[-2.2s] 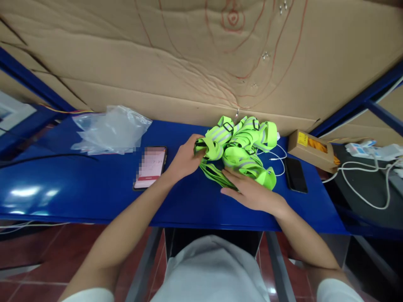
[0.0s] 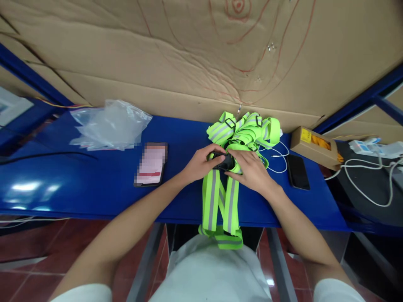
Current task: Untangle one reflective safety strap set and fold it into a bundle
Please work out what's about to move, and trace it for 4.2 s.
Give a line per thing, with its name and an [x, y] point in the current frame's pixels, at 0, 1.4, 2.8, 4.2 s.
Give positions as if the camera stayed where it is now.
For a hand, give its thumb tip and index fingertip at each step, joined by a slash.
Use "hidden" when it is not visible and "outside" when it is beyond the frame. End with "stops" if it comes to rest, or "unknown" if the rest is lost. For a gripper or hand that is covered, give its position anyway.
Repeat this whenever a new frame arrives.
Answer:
neon green reflective strap set with black buckle: [223, 195] [212, 202] [231, 198] [232, 222]
left hand: [227, 156]/[226, 154] [236, 142]/[243, 126] [222, 176]/[229, 160] [57, 90]/[36, 110]
right hand: [227, 173]/[226, 151] [229, 166]/[231, 135] [265, 210]/[269, 171] unknown

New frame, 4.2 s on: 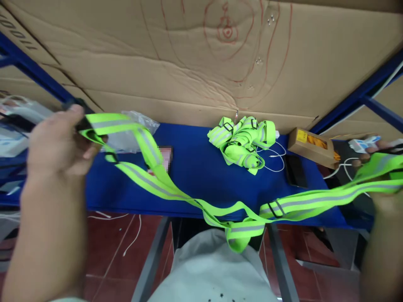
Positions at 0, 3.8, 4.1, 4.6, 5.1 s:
neon green reflective strap set with black buckle: [230, 216] hidden [215, 174] [221, 179] [227, 175]

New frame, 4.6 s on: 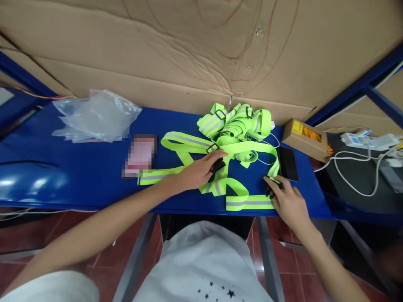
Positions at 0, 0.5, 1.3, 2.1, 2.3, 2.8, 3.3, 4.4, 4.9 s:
neon green reflective strap set with black buckle: [211, 172] [216, 169] [206, 163] [219, 158] [221, 149] [226, 138] [220, 139] [217, 138] [225, 142]
left hand: [216, 169]/[229, 155] [161, 115]/[152, 91] [219, 155]/[213, 127] [234, 128]/[242, 96] [235, 110]/[239, 78] [247, 87]/[250, 94] [237, 92]/[241, 97] [236, 117]/[241, 100] [244, 135]/[250, 119]
right hand: [279, 192]/[267, 177] [339, 172]/[345, 149] [236, 147]/[233, 128] [233, 132]/[235, 87] [237, 121]/[237, 82] [271, 96]/[260, 50] [252, 74]/[228, 95] unknown

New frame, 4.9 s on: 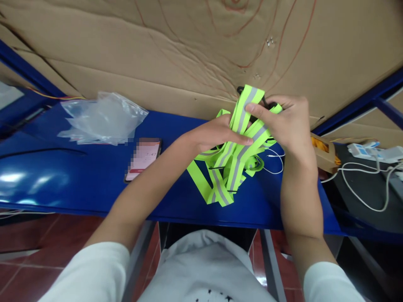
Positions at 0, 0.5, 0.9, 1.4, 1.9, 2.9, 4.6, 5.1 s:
neon green reflective strap set with black buckle: [234, 151] [232, 153] [233, 151] [238, 149] [232, 146] [235, 156] [195, 79] [244, 138]
left hand: [254, 145]/[260, 128] [253, 147]/[260, 138] [256, 143]/[259, 136] [258, 158]/[263, 152] [255, 150]/[264, 146] [264, 141]/[262, 144] [196, 49]/[214, 56] [267, 145]/[266, 131]
right hand: [245, 103]/[254, 115] [248, 104]/[253, 90] [239, 115]/[247, 126] [259, 93]/[255, 102] [242, 109]/[243, 110] [233, 116]/[243, 120] [229, 141]/[228, 144] [252, 113]/[256, 97]

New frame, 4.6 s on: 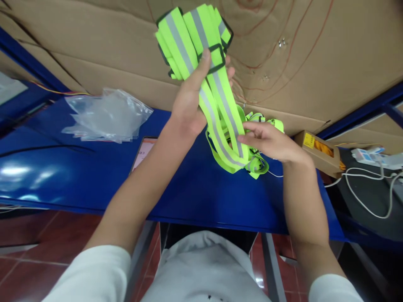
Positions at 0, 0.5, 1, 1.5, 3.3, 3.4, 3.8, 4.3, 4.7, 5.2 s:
neon green reflective strap set with black buckle: [208, 80] [253, 141] [253, 151] [240, 151] [281, 133] [288, 128] [278, 127] [265, 136] [266, 140] [262, 142]
left hand: [210, 49]/[229, 57] [278, 150]/[276, 135] [270, 161]/[272, 156] [266, 146]/[264, 136] [275, 163]/[276, 153] unknown
right hand: [238, 143]/[235, 147] [265, 116]/[268, 101] [271, 104]/[256, 113] [244, 131]/[244, 116] [294, 101]/[301, 84] [299, 102]/[305, 85] [280, 122]/[286, 91] [269, 113]/[274, 93] [276, 105]/[264, 120] [270, 112]/[257, 124]

